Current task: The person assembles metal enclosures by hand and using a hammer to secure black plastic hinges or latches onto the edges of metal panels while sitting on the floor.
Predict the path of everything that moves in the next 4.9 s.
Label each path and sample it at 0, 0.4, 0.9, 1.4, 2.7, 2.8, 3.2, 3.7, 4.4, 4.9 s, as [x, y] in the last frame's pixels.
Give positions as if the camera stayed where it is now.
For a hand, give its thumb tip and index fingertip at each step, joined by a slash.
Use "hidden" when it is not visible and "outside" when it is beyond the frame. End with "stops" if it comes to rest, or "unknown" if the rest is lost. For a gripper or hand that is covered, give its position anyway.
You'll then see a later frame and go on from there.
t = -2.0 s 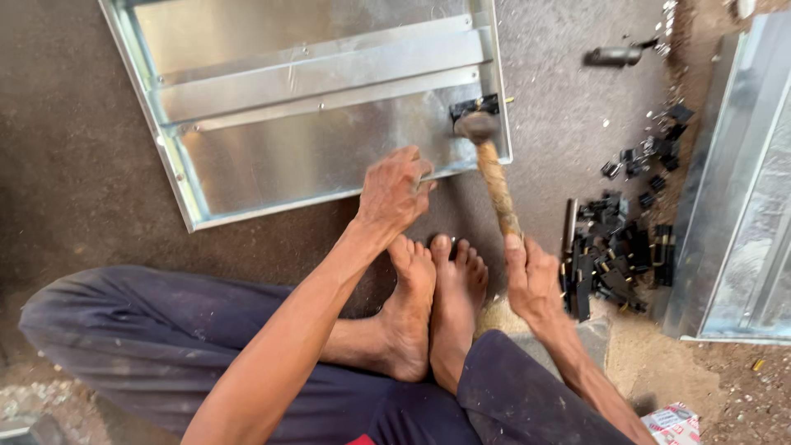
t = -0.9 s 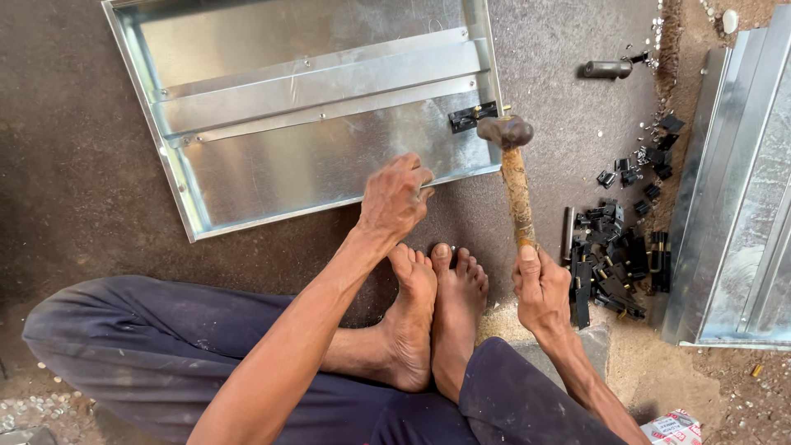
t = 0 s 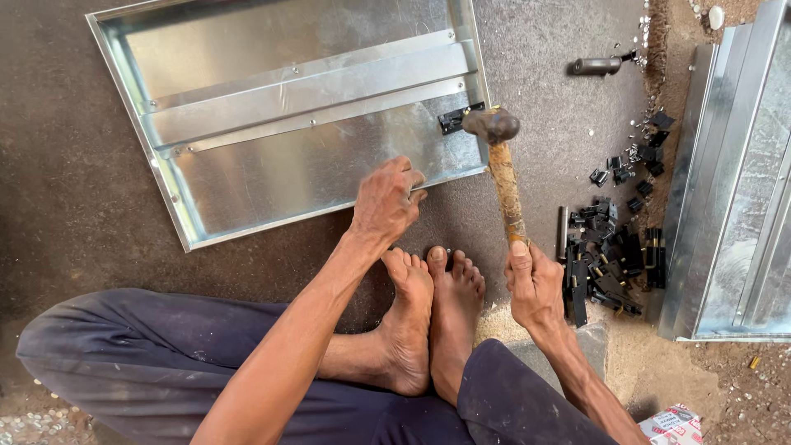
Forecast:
shallow galvanized metal panel: [297, 106] [306, 108] [302, 102] [304, 97] [310, 100] [308, 97] [309, 91] [318, 98] [240, 56] outside
wooden-handled ball-peen hammer: [504, 183] [498, 185] [514, 180] [517, 183] [539, 174] [496, 179] [516, 177] [484, 209] [501, 196] [525, 212]
left hand: [426, 196]/[421, 184] [425, 195]/[420, 184] [425, 193]/[421, 181] [436, 96]/[427, 91] [429, 111]/[421, 89] [428, 110]/[423, 89] [428, 105]/[423, 89] [441, 112]/[432, 85] [364, 163]/[353, 141] outside
right hand: [520, 245]/[511, 272] [517, 243]/[511, 269] [525, 245]/[514, 266] [520, 245]/[510, 262] [528, 245]/[518, 266] [509, 240]/[508, 269] [500, 245]/[499, 257] [496, 256]/[496, 278] [500, 227]/[510, 214] [495, 110]/[506, 92]

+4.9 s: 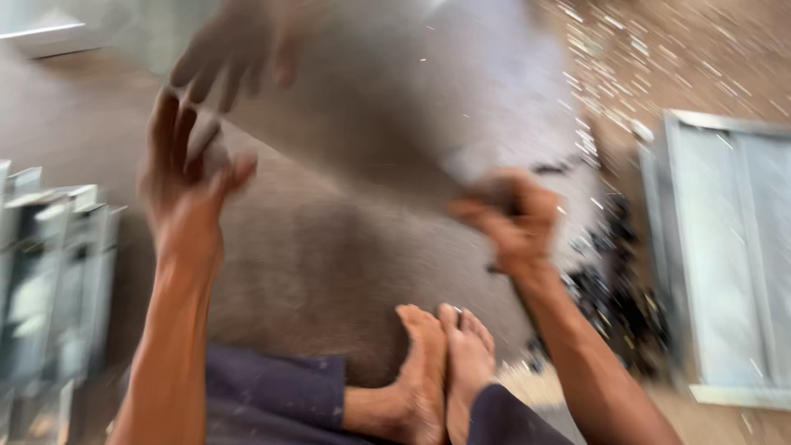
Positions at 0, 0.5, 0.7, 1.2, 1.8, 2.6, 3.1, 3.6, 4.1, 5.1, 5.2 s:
shallow galvanized metal panel: [358, 93] [349, 221] [349, 221] [349, 221] [349, 221] [349, 221] [360, 225] stops
wooden-handled ball-peen hammer: [525, 283] [548, 294] [548, 294] [548, 294] [548, 294] [548, 294] [548, 294] [548, 294] [557, 313] [502, 214] [536, 220]
black latch with brass pin: hidden hidden hidden [475, 260] [418, 210] [431, 196] [442, 191] [460, 185] [461, 190] [458, 189] [454, 187]
small thin metal punch: hidden hidden [369, 298] [376, 264] [382, 227] [399, 217] [409, 211] [431, 204] [428, 208] hidden hidden
left hand: [234, 155]/[174, 100] [385, 288]/[372, 267] [386, 301]/[376, 296] [473, 275]/[480, 262] [397, 224]/[400, 206] [420, 207]/[423, 198] [435, 208]/[428, 193] [455, 201]/[449, 189] [455, 201]/[448, 191] [454, 202]/[446, 195] [446, 200]/[438, 188]
right hand: [467, 204]/[472, 193] [588, 294]/[601, 271] [618, 297]/[631, 273] [527, 265]/[528, 255] [614, 196]/[619, 196] [476, 200]/[469, 192] [450, 217]/[458, 212] [479, 220]/[486, 214] [566, 344]/[580, 337] [523, 260]/[522, 281] [544, 261]/[542, 284]

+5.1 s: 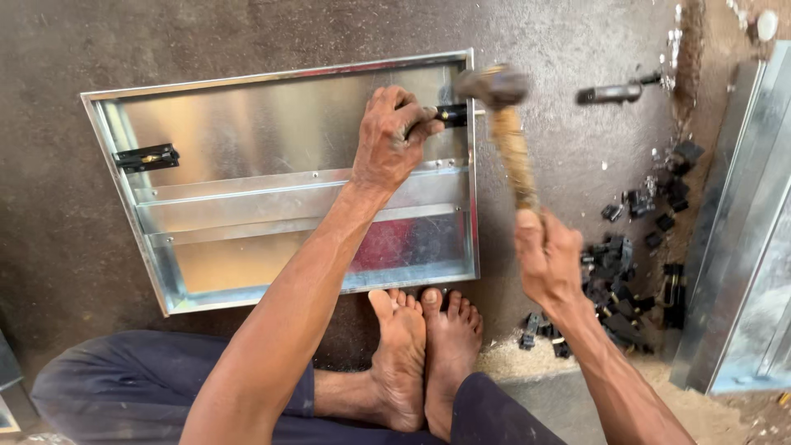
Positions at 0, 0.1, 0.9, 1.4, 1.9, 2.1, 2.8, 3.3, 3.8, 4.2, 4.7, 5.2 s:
wooden-handled ball-peen hammer: [512, 151] [561, 167] [625, 216] [739, 190] [576, 209] [581, 223] [526, 201] outside [540, 111] [490, 135] [495, 130] [530, 178]
thick dark cylindrical punch: [609, 93] [609, 93] [609, 93] [609, 93] [609, 93] [565, 83] [431, 52] [427, 41] [415, 32] [433, 60] [433, 51] [418, 51]
slim silver metal rod: hidden hidden [456, 63] [452, 75] [493, 160] [521, 293] stops
black latch with brass pin: [450, 115] [443, 114] [435, 89] stops
left hand: [442, 126]/[432, 115] [431, 126]/[419, 107] [470, 81]/[473, 65] [446, 89]/[454, 69] [538, 127]/[535, 86] [630, 59]/[627, 49] [424, 68]/[434, 33] [422, 64]/[431, 31] [421, 55]/[434, 30] [421, 69]/[438, 35] [422, 63]/[435, 29] [421, 64]/[438, 37]
right hand: [531, 221]/[524, 239] [562, 230]/[551, 248] [611, 280]/[592, 301] [621, 215]/[589, 224] [582, 260]/[572, 292] [582, 280]/[564, 307] [543, 260]/[543, 283] [663, 242]/[606, 213] [542, 204]/[528, 230] [506, 206]/[508, 235] [508, 200]/[512, 235] [532, 243]/[532, 251]

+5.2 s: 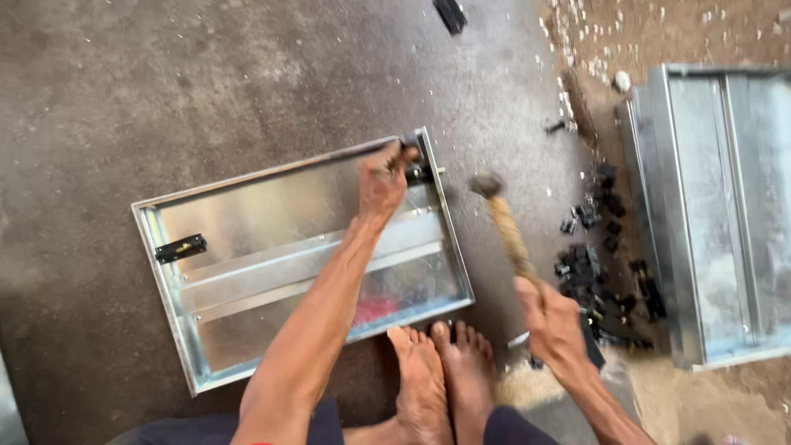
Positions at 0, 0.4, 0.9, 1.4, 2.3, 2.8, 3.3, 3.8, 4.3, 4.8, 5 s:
shallow galvanized metal panel: [307, 262] [307, 262] [307, 262] [307, 262] [307, 262] [319, 251] [337, 257] [337, 257] [336, 257] [336, 249] [343, 253]
wooden-handled ball-peen hammer: [508, 232] [582, 293] [582, 293] [552, 290] [562, 298] [535, 245] [469, 222] [477, 222] [487, 225] [484, 221] [481, 218]
thick dark cylindrical punch: [405, 151] [483, 184] [586, 228] stops
left hand: [410, 160]/[419, 141] [418, 187]/[405, 175] [415, 182]/[397, 178] [388, 358]/[374, 342] [401, 339]/[382, 340] [386, 164]/[358, 133] [413, 174]/[378, 128] [415, 168]/[382, 141] stops
right hand: [523, 286]/[525, 295] [594, 265]/[594, 269] [591, 159]/[595, 151] [534, 304]/[534, 297] [573, 329]/[597, 310] [552, 306]/[557, 300] [500, 271]/[507, 290] [504, 277]/[509, 298] [512, 279]/[517, 305] [505, 273]/[506, 290] [505, 265]/[512, 290]

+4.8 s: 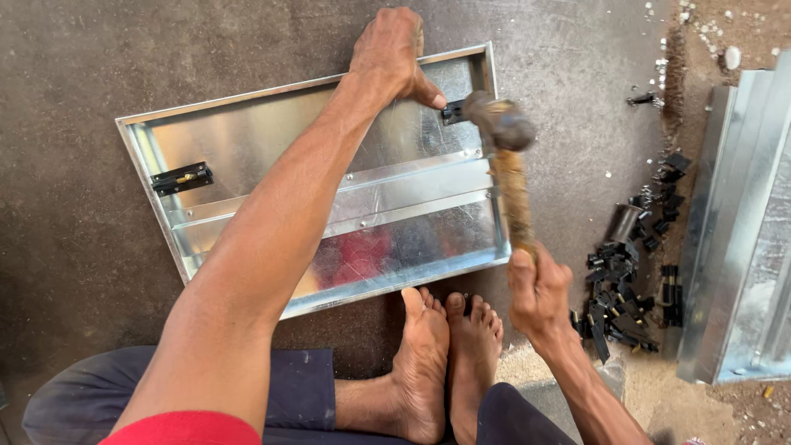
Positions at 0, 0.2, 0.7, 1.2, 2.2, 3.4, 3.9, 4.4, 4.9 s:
shallow galvanized metal panel: [328, 188] [334, 194] [332, 192] [332, 188] [330, 181] [162, 323] outside outside outside
wooden-handled ball-peen hammer: [512, 192] [509, 187] [493, 185] [554, 158] [677, 176] [561, 250] stops
black latch with brass pin: [457, 111] [463, 117] [461, 111] [460, 107] [457, 97] [354, 244] outside outside hidden
left hand: [438, 108]/[405, 68] [437, 110]/[404, 62] [437, 107]/[408, 54] [436, 109]/[410, 42] [427, 103]/[403, 35] [225, 336]/[230, 311] outside outside outside
right hand: [520, 256]/[511, 272] [522, 247]/[519, 274] [517, 244]/[512, 273] [554, 247]/[539, 264] [568, 232]/[546, 223] [376, 334]/[356, 320] outside [184, 421]/[169, 426] outside

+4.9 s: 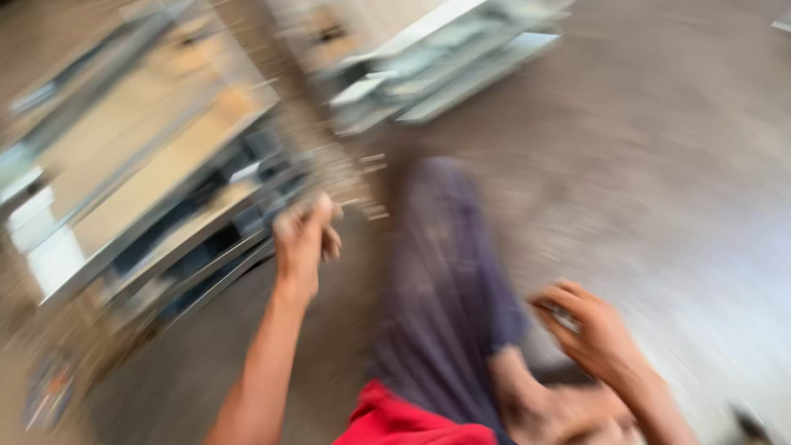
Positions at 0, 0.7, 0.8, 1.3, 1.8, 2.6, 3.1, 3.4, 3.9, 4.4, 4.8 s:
small thin metal punch: hidden hidden hidden hidden outside hidden hidden hidden hidden hidden [662, 438]
left hand: [324, 202]/[331, 216] outside outside outside outside outside outside outside outside outside outside
right hand: [536, 309]/[531, 297] outside outside outside outside outside outside outside outside outside outside

